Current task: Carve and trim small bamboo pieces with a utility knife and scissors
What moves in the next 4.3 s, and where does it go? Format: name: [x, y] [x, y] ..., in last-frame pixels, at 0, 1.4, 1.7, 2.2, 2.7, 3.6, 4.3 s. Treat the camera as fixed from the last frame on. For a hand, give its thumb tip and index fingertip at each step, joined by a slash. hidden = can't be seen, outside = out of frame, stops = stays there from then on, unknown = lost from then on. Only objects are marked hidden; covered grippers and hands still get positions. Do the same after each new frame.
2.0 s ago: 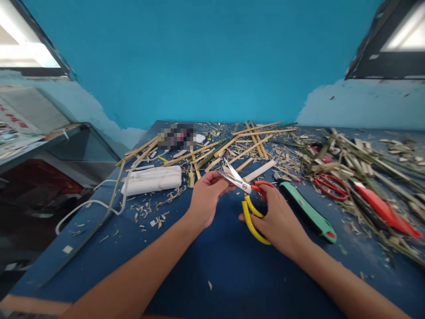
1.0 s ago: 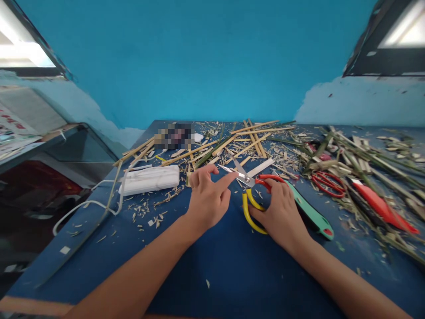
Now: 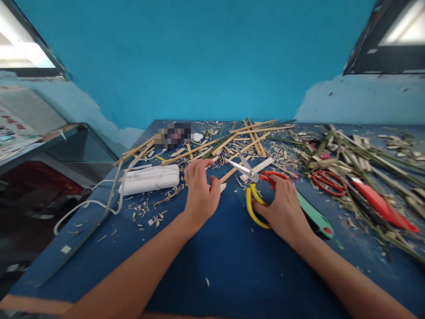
red and yellow handled scissors: [256, 182] [250, 190] [250, 189] [251, 189] [252, 188] [255, 187] [257, 185]
small carved bamboo piece: [222, 187] [223, 172] [225, 172] [225, 171] [228, 173] [229, 176] [239, 186]
left hand: [212, 178]/[216, 165] [228, 177]/[228, 178] [228, 177]/[231, 179] [230, 177]/[231, 176] [233, 177]/[226, 178] [227, 175]/[228, 174] [240, 186]/[237, 187]
right hand: [253, 198]/[267, 177] [248, 209]/[256, 183] [249, 206]/[256, 183] [255, 204]/[253, 184] [252, 204]/[253, 186] [251, 201]/[255, 184] [251, 199]/[258, 180]

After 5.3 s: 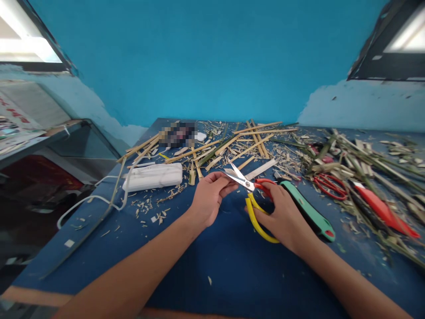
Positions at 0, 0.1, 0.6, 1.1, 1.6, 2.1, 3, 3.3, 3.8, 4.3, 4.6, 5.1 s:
small carved bamboo piece: [229, 173] [229, 173] [230, 174] [229, 175] [228, 173] [228, 175] [230, 172] [230, 174] [232, 174] [232, 174] [231, 173] [238, 179]
right hand: [249, 208]/[257, 183] [249, 207]/[257, 183] [249, 207]/[258, 184] [253, 208]/[256, 187] [254, 205]/[256, 190] [256, 205]/[259, 195] [249, 208]/[258, 184] [248, 207]/[258, 184] [252, 206]/[259, 185] [251, 207]/[258, 186] [249, 208]/[259, 185] [253, 203]/[261, 183]

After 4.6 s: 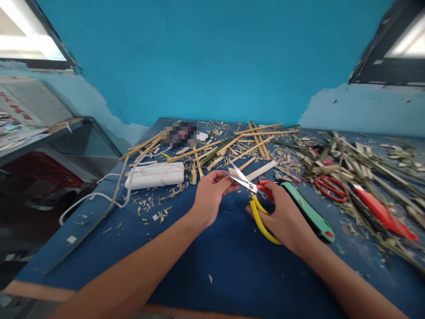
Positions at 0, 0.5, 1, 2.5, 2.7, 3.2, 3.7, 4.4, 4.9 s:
red and yellow handled scissors: [256, 192] [261, 189] [270, 187] [265, 188] [265, 188] [259, 192] stops
small carved bamboo piece: [232, 173] [239, 179] [256, 192] [242, 178] [242, 178] [241, 177] [241, 178] [239, 178] [241, 181]
left hand: [235, 178]/[233, 176] [241, 180]/[236, 170] [259, 200]/[257, 194] [246, 183]/[244, 177] [244, 183]/[241, 179] [243, 183]/[242, 181] [244, 184]/[242, 183] [244, 182]/[241, 183] [246, 186]/[244, 188]
right hand: [250, 207]/[260, 186] [254, 203]/[262, 184] [258, 195]/[265, 185] [255, 202]/[265, 183] [255, 202]/[265, 182] [253, 208]/[261, 184] [261, 208]/[258, 190] [259, 206]/[260, 191] [252, 208]/[261, 184]

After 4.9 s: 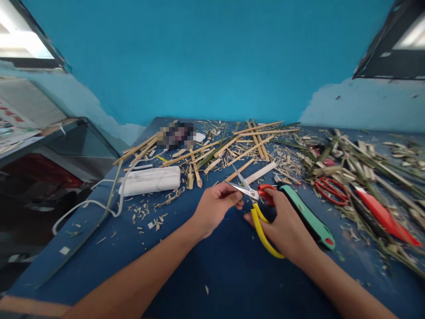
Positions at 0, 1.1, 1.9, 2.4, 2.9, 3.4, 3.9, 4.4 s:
red and yellow handled scissors: [258, 199] [268, 194] [270, 191] [279, 189] [272, 190] [274, 189] [274, 190] [290, 193]
small carved bamboo piece: [238, 189] [247, 202] [250, 204] [239, 196] [255, 204] [245, 202] [245, 200] [236, 191]
left hand: [244, 194]/[242, 195] [252, 206]/[251, 201] [248, 202]/[253, 198] [241, 192]/[238, 186] [258, 209]/[257, 201] [253, 207]/[247, 203] [252, 206]/[245, 202] [241, 192]/[239, 177]
right hand: [250, 216]/[260, 189] [254, 209]/[263, 195] [256, 208]/[264, 194] [264, 201]/[270, 193] [256, 206]/[265, 193] [258, 202]/[267, 192] [258, 204]/[267, 192] [271, 207]/[279, 192]

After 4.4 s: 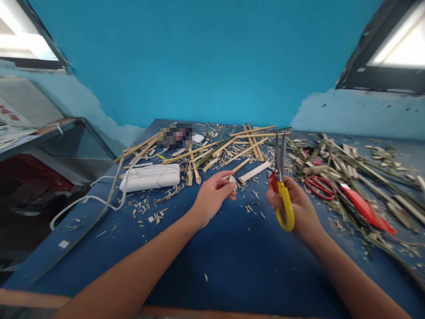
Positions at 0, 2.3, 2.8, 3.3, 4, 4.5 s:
red and yellow handled scissors: [280, 183] hidden outside [405, 196] [318, 176] [282, 191]
small carved bamboo piece: [232, 182] hidden hidden [234, 207] stops
wide greenish bamboo strip: hidden [319, 165] [330, 160] [294, 175] [268, 182] [242, 151]
left hand: [237, 185]/[235, 173] [313, 169]/[307, 168] [327, 165]/[323, 165] [301, 176]/[291, 174] [267, 190]/[260, 171] [241, 153]/[230, 137]

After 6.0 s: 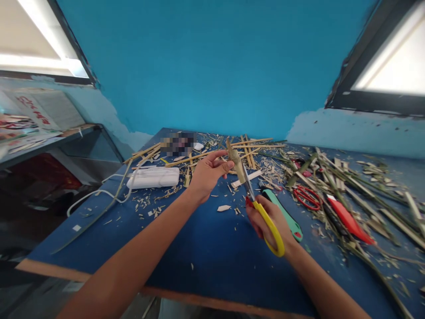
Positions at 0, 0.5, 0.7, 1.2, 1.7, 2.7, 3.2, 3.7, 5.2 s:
red and yellow handled scissors: [254, 201] [252, 202] [254, 202] [253, 201] [255, 202] [250, 201] [259, 196] [266, 193] [268, 177]
wide greenish bamboo strip: [236, 162] [232, 163] [233, 163] [231, 161] [237, 168] [233, 170] [235, 164] [241, 161] [225, 146]
left hand: [234, 165]/[229, 154] [231, 167]/[223, 159] [232, 167]/[223, 159] [229, 164]/[223, 155] [235, 170]/[228, 160] [232, 171]/[227, 161] [232, 166]/[227, 155] [239, 160]/[231, 151] [221, 150]/[210, 151]
right hand: [244, 208]/[251, 213] [242, 210]/[253, 213] [245, 210]/[251, 212] [245, 214]/[247, 206] [247, 213]/[249, 210] [243, 208]/[253, 215] [275, 208]/[248, 208] [276, 205]/[250, 199] [272, 190]/[258, 182]

